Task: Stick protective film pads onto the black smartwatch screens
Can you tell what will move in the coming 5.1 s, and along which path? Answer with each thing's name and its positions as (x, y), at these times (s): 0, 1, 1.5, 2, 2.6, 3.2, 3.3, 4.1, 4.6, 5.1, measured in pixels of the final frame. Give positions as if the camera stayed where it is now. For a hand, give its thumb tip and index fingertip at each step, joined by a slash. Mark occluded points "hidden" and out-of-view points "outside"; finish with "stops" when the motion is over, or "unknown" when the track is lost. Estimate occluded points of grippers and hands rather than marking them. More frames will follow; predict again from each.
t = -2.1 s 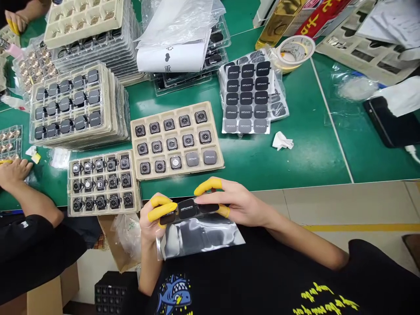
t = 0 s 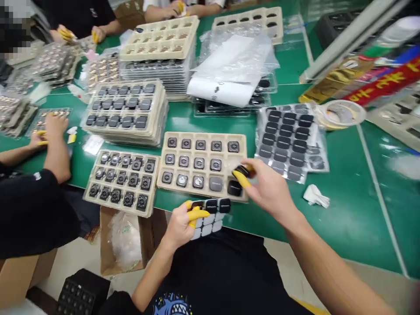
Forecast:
clear backing sheet of film pads: (209, 218) (227, 234) (219, 236) (230, 230) (234, 224) (236, 236) (232, 239) (233, 235) (227, 238) (228, 213)
black smartwatch body: (242, 171) (221, 225) (226, 218) (225, 217) (228, 211) (230, 211) (228, 213) (220, 212) (219, 214) (213, 214)
crumpled white wipe: (316, 197) (316, 197) (316, 197) (316, 197) (319, 190) (228, 219) (223, 223) (227, 206) (212, 220) (220, 223)
black protective film pad: (224, 206) hidden hidden hidden (248, 208) (254, 205) hidden hidden hidden (244, 208)
black protective film pad: (211, 206) hidden hidden hidden hidden (238, 202) hidden hidden hidden (226, 207)
left hand: (196, 213)/(210, 214) (225, 237)/(224, 205) (224, 231)/(222, 208) (222, 230)/(216, 206) (227, 227)/(219, 200) (231, 237)/(230, 203) (228, 238)/(229, 205) (222, 239)/(222, 202) (220, 234)/(221, 206) (214, 242)/(217, 204)
right hand: (239, 175)/(236, 168) (220, 214)/(221, 214) (227, 217)/(227, 223) unknown

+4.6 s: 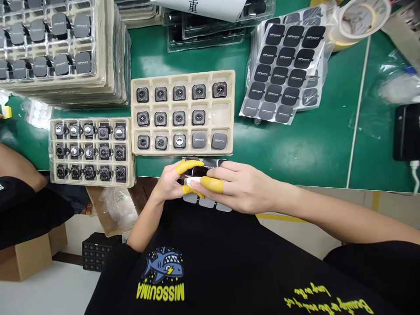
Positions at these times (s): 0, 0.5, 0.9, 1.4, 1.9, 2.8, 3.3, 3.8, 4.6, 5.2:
clear backing sheet of film pads: (209, 194) (209, 170) (208, 168) (208, 172) (202, 181) (202, 184) (204, 173) (202, 183) (199, 184) (195, 181)
black smartwatch body: (198, 174) (193, 176) (194, 174) (191, 178) (184, 173) (186, 174) (185, 179) (183, 175) (183, 179) (178, 178)
crumpled white wipe: (193, 181) (200, 183) (191, 182) (196, 186) (207, 160) (198, 168) (186, 187) (195, 166) (197, 167) (196, 172)
black protective film pad: hidden (225, 162) (224, 164) (223, 165) hidden hidden (218, 166) hidden hidden (210, 160)
black protective film pad: hidden (207, 164) (209, 164) (206, 166) (197, 162) (199, 166) (200, 168) hidden hidden (190, 163)
left hand: (202, 192)/(202, 164) (196, 202)/(197, 163) (199, 198)/(198, 164) (194, 204)/(196, 166) (193, 199)/(190, 161) (192, 199)/(190, 163) (189, 205)/(190, 168) (191, 200)/(184, 164) (189, 205)/(184, 167) (187, 203)/(178, 165)
right hand: (209, 187)/(193, 188) (216, 188)/(196, 193) (203, 194)/(197, 191) (211, 193)/(197, 193) (222, 169)/(205, 167) (217, 173)/(197, 169) (199, 197)/(190, 193) (215, 173)/(197, 169) (214, 173)/(194, 171) (216, 177)/(196, 174)

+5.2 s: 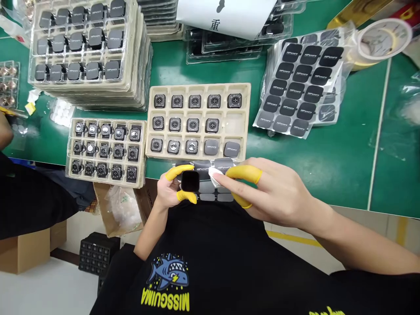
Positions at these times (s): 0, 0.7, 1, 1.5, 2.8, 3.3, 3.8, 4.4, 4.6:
clear backing sheet of film pads: (207, 186) (209, 188) (208, 189) (208, 189) (220, 189) (220, 187) (221, 192) (218, 180) (211, 179)
black smartwatch body: (190, 181) (192, 181) (193, 183) (192, 183) (203, 195) (203, 193) (203, 192) (204, 182) (204, 183)
crumpled white wipe: (215, 175) (209, 176) (209, 175) (209, 179) (322, 156) stops
black protective film pad: (224, 166) hidden hidden hidden (238, 179) (237, 178) (236, 183) (229, 183) (210, 178)
black protective film pad: (203, 167) hidden hidden hidden (217, 181) (217, 178) (217, 180) (215, 169) hidden
left hand: (198, 207)/(191, 168) (196, 209)/(195, 169) (196, 208)/(194, 170) (196, 210)/(195, 171) (212, 217)/(207, 181) (211, 216)/(207, 178) (211, 217)/(205, 178) (211, 205)/(206, 168) (212, 207)/(207, 169)
right hand: (231, 183)/(212, 178) (228, 182)/(207, 177) (227, 180)/(207, 177) (226, 184)/(204, 183) (229, 183)/(226, 164) (237, 177)/(233, 171) (242, 175)/(232, 179) (235, 183)/(239, 185) (215, 178)/(218, 182)

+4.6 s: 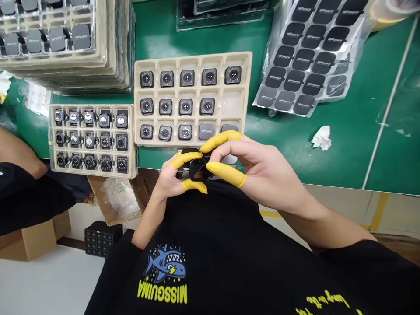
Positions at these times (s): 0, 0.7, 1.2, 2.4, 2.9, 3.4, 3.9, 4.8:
clear backing sheet of film pads: (205, 166) (205, 177) (206, 178) (213, 175) (210, 188) (206, 182) (188, 176) (192, 175)
black smartwatch body: (197, 171) (196, 172) (196, 171) (197, 171) (197, 174) (202, 159) (229, 103) (229, 101)
black smartwatch body: (207, 106) (207, 106) (207, 106) (207, 106) (207, 106) (207, 106) (207, 106) (209, 154)
black protective film pad: (201, 166) (197, 169) (197, 168) (197, 171) (197, 174) (202, 157) (229, 103) (229, 101)
black protective film pad: hidden hidden hidden hidden hidden hidden (187, 160) (192, 152)
left hand: (205, 196)/(200, 156) (202, 199)/(197, 157) (203, 197)/(196, 157) (200, 198)/(197, 158) (200, 200)/(195, 159) (201, 183)/(191, 151) (178, 177)/(177, 155) (182, 173)/(189, 160)
right hand: (207, 166)/(211, 170) (200, 167)/(204, 172) (199, 167)/(203, 173) (195, 180)/(201, 166) (200, 163)/(204, 167) (196, 153)/(211, 154) (229, 93)/(228, 96) (202, 151)/(199, 144)

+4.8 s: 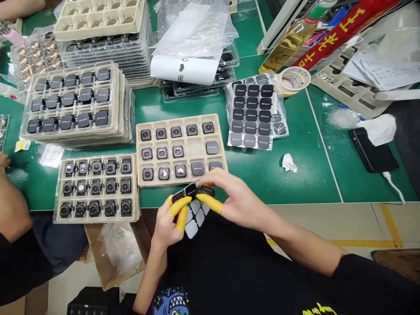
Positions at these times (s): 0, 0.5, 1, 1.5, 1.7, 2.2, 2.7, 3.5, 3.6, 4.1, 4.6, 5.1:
clear backing sheet of film pads: (195, 212) (207, 225) (207, 215) (200, 201) (200, 202) (209, 202) (213, 202) (219, 197) (220, 195) (218, 202) (217, 201) (215, 198)
black smartwatch body: (205, 191) (203, 198) (206, 209) (204, 212) (204, 214) (195, 210) (205, 209) (205, 204) (206, 202) (208, 211) (204, 209) (201, 207)
crumpled white wipe: (289, 163) (289, 163) (289, 163) (289, 163) (289, 163) (289, 163) (289, 163) (291, 156) (282, 160) (206, 220) (210, 215) (212, 205)
black protective film pad: (191, 190) (197, 188) (202, 187) (200, 187) (202, 189) (199, 189) (207, 190) (209, 185) (211, 181) (216, 194) (210, 191) (207, 188)
left hand: (185, 210)/(190, 198) (197, 211)/(201, 198) (212, 228)/(201, 194) (213, 233)/(199, 199) (214, 234)/(200, 201) (204, 223)/(190, 195) (211, 222)/(199, 197) (213, 220)/(199, 192) (214, 223)/(200, 191) (214, 233)/(209, 200) (213, 232)/(204, 197) (211, 232)/(201, 194)
right hand: (200, 190)/(196, 184) (202, 199)/(197, 196) (204, 205)/(210, 205) (207, 207)/(209, 209) (209, 207)/(210, 211) (304, 132)/(311, 135) (347, 98)/(360, 96) (291, 162)/(285, 158) (280, 167)/(274, 160) (219, 225)/(207, 227) (221, 220)/(208, 224) (223, 213)/(208, 214)

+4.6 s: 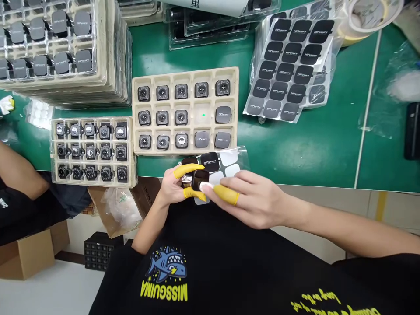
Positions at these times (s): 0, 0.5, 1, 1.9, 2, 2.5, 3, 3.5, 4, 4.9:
clear backing sheet of film pads: (216, 173) (214, 170) (214, 182) (212, 191) (212, 193) (212, 180) (207, 179) (207, 189) (203, 182) (205, 177)
black smartwatch body: (200, 180) (198, 178) (199, 178) (194, 183) (194, 182) (197, 189) (190, 182) (192, 183) (185, 185) (191, 185)
crumpled white wipe: (206, 186) (210, 176) (203, 171) (205, 173) (203, 173) (193, 187) (207, 190) (199, 176) (294, 137) (297, 143)
black protective film pad: (210, 162) (208, 159) (209, 158) (208, 159) (208, 159) (213, 168) (202, 162) (201, 162) (197, 164) (207, 165)
left hand: (207, 203)/(203, 168) (204, 202)/(200, 165) (206, 201)/(201, 165) (197, 211)/(195, 168) (199, 210)/(196, 169) (206, 212)/(204, 176) (193, 210)/(190, 169) (197, 209)/(191, 170) (185, 213)/(186, 172) (196, 210)/(194, 172)
right hand: (217, 192)/(203, 194) (220, 186)/(204, 186) (217, 181)/(194, 181) (221, 181)/(202, 178) (219, 183)/(198, 182) (211, 195)/(196, 195) (225, 197)/(204, 199) (216, 182)/(192, 180) (289, 129)/(299, 143) (216, 167)/(212, 159)

